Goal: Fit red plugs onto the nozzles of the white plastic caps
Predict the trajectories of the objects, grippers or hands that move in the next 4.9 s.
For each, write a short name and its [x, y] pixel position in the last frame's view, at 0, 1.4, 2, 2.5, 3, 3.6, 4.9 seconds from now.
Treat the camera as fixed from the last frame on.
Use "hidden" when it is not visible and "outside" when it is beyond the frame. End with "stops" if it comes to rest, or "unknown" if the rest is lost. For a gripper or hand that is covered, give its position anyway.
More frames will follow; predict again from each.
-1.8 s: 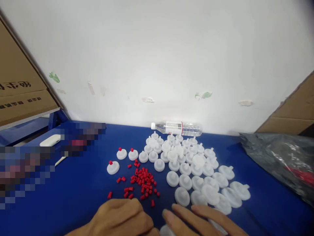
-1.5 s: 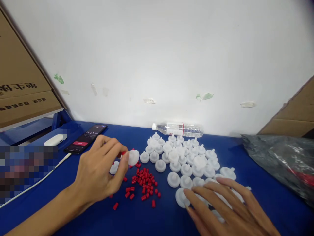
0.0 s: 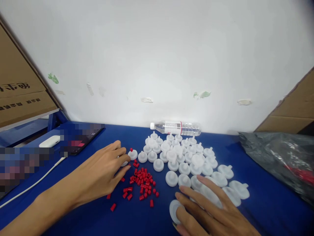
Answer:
white plastic nozzle cap: [176, 210] hidden hidden hidden [152, 188] [131, 162] hidden

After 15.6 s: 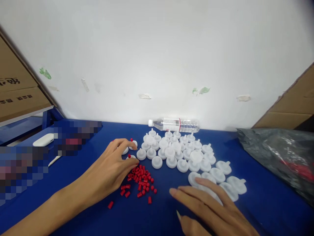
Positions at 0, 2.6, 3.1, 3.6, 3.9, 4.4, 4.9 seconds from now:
white plastic nozzle cap: [183, 166] hidden [164, 212] [106, 139] [107, 149] [104, 152] [104, 152]
white plastic nozzle cap: hidden [193, 196] [193, 196] [193, 196] [193, 196] [194, 198] [185, 203]
small red plug: hidden hidden [150, 209] [100, 135] [101, 145] stops

